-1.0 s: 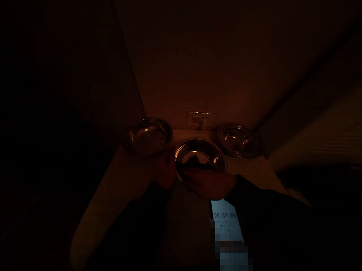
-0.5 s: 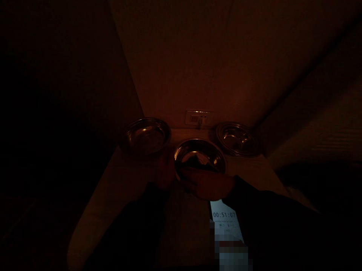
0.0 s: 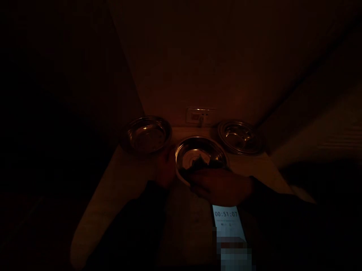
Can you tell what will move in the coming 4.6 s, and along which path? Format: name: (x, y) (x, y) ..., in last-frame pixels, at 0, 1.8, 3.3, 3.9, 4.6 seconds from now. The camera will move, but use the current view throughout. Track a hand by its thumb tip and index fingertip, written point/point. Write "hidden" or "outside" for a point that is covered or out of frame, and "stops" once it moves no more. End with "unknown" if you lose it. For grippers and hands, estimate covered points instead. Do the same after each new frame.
round steel plate: (201, 160) (196, 152) stops
dark wiping cloth: (197, 169) hidden (185, 158) stops
left hand: (174, 148)/(179, 145) (170, 145)/(175, 143) stops

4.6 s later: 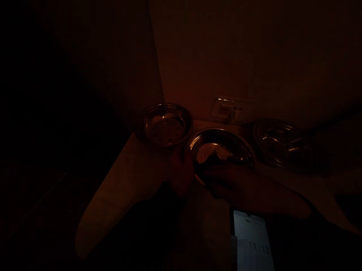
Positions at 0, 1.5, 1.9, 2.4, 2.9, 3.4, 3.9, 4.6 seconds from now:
round steel plate: (222, 157) (234, 156) (232, 157) (229, 158) stops
dark wiping cloth: (211, 165) (222, 165) (220, 167) (219, 171) (217, 168) (216, 161) (215, 167) (217, 169)
left hand: (188, 144)/(193, 141) (199, 146)/(203, 142) (199, 145)/(202, 140) (195, 144)/(200, 141) stops
right hand: (208, 184)/(200, 184) (222, 183)/(212, 179) (222, 190)/(205, 177) (223, 194)/(214, 190) (216, 191)/(209, 188) (205, 178)/(201, 178) (210, 186)/(208, 187) (217, 193)/(213, 190)

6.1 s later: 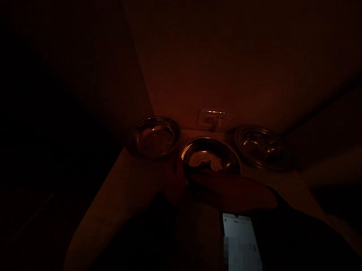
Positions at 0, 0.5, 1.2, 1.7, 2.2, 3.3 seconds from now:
dark wiping cloth: (199, 171) (200, 173) (200, 169) (199, 171) (204, 177) (204, 180)
right hand: (197, 196)/(188, 187) (196, 196)/(190, 190) (191, 192)/(188, 187) (193, 197)/(190, 189) (200, 199)/(196, 192) (203, 198)/(201, 195)

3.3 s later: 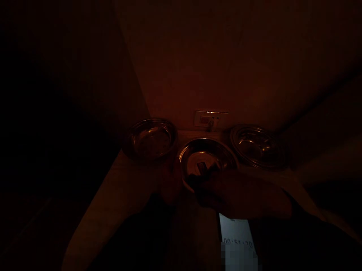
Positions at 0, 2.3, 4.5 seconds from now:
dark wiping cloth: (203, 180) (198, 167) hidden
right hand: (202, 198)/(200, 196) (193, 181)/(187, 178) unknown

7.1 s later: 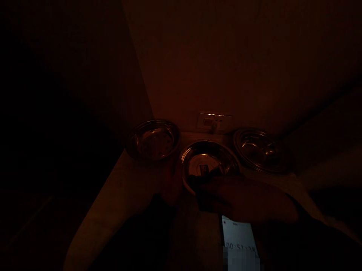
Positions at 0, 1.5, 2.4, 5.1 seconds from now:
right hand: (206, 202)/(199, 197) (206, 202)/(201, 198) (198, 199)/(193, 195) (200, 203)/(196, 201)

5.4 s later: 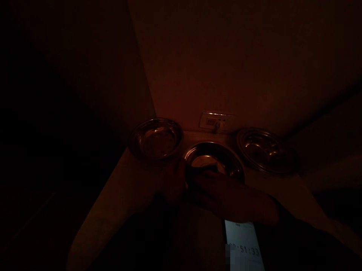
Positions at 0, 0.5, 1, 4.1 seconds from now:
dark wiping cloth: (200, 173) (202, 181) stops
right hand: (194, 195)/(192, 193) (200, 204)/(198, 200) (200, 204)/(196, 200) (203, 202)/(196, 197)

